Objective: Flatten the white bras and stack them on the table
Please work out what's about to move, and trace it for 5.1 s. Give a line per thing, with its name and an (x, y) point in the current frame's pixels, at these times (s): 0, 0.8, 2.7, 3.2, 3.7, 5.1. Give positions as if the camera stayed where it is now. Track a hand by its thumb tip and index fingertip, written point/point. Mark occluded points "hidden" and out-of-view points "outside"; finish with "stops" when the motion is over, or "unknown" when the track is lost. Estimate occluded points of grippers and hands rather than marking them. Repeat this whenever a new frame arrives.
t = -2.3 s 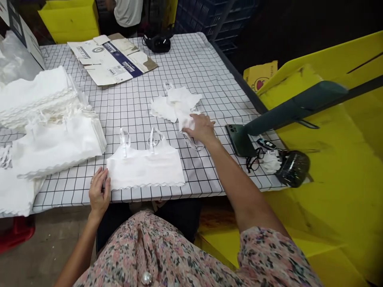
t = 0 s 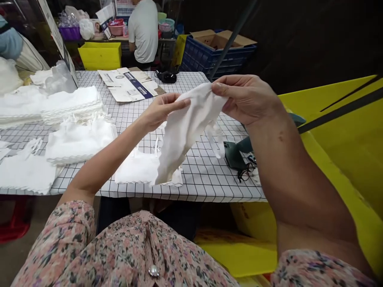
white bra: (187, 128) (165, 129) (158, 130) (153, 156) (154, 164) (154, 167)
left hand: (194, 103)/(190, 108) (135, 117)/(127, 117) (125, 112)/(124, 109) (124, 163)/(126, 163) (124, 172)/(124, 168) (127, 178)/(125, 170)

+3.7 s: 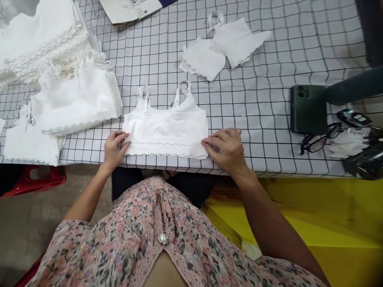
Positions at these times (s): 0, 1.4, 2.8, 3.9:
white bra: (203, 59) (203, 59) (203, 59) (289, 55)
left hand: (128, 141)/(128, 136) (133, 148)/(130, 139) (176, 148)/(176, 128) (177, 137)/(180, 129)
right hand: (202, 141)/(201, 145) (203, 144)/(206, 146) (187, 81)/(182, 86) outside/(333, 3)

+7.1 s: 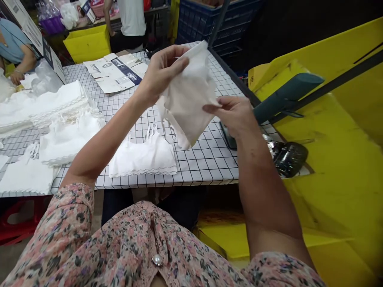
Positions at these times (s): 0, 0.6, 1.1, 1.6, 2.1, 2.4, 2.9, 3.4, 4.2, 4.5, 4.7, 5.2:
white bra: (189, 100) (192, 96) (187, 89) (168, 119) (190, 81) (159, 47) (145, 149) (147, 159) (147, 161) (145, 162) (139, 162) (147, 163)
left hand: (192, 58)/(193, 62) (152, 62)/(152, 64) (136, 63)/(130, 73) (180, 91)/(175, 91) (147, 110)/(145, 109) (112, 59)/(104, 57) (114, 157)/(120, 156) (120, 171)/(127, 163) (125, 161)/(128, 156) (114, 148)/(119, 148) (115, 141)/(126, 149) (127, 146)/(131, 147)
right hand: (197, 103)/(207, 106) (221, 93)/(229, 95) (223, 64)/(229, 72) (162, 98)/(175, 107) unknown

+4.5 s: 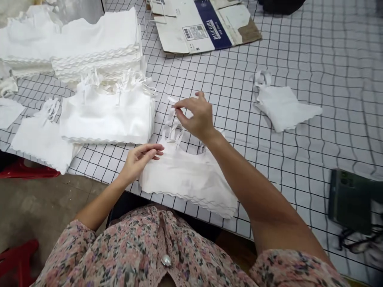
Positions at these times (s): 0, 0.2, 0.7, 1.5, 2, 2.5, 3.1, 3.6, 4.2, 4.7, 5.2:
white bra: (187, 175) (188, 183) (194, 183) (194, 185) (193, 177) (198, 179) (197, 181) stops
left hand: (158, 149)/(163, 148) (162, 137)/(172, 152) (174, 148)/(177, 150) unknown
right hand: (174, 110)/(168, 112) (173, 155)/(167, 159) (164, 160)/(171, 166) (174, 158)/(177, 158) (181, 147)/(182, 148) (185, 150)/(186, 152) (177, 159)/(178, 163) (176, 162)/(178, 167) (174, 159)/(176, 161) (180, 151)/(174, 151) (169, 162)/(168, 164)

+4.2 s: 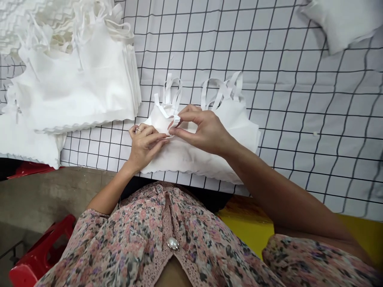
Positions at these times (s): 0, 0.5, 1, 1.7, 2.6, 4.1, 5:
white bra: (199, 151) (198, 153) (198, 152) (198, 151) (194, 145) (185, 110) outside
white bra: (346, 21) (346, 21) (346, 21) (346, 21) (346, 21) (346, 21) outside
left hand: (165, 139)/(166, 139) (164, 137)/(163, 140) (163, 137)/(163, 141) (163, 136)/(163, 139) (161, 136)/(160, 139) outside (232, 6)/outside
right hand: (168, 131)/(172, 134) (173, 121)/(166, 121) (163, 136)/(164, 138) (166, 131)/(167, 134) (179, 85)/(180, 94) (280, 63)/(263, 48) outside

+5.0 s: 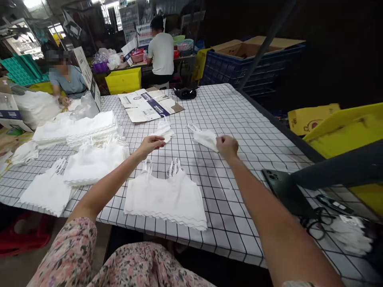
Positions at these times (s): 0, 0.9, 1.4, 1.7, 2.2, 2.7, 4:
white bra: (206, 139) (183, 145) (174, 145) (168, 174) (166, 192) (167, 195) (163, 210)
left hand: (165, 141)/(163, 139) (162, 150)/(160, 151) (138, 138)/(136, 137) (134, 170)/(137, 169) (129, 197)/(133, 199) (156, 208)/(151, 187) (74, 209)/(75, 210)
right hand: (214, 132)/(220, 139) (206, 107)/(211, 112) (212, 118)/(214, 118) (203, 169)/(206, 169) (204, 211)/(203, 213) (183, 217)/(185, 193) (71, 202)/(77, 208)

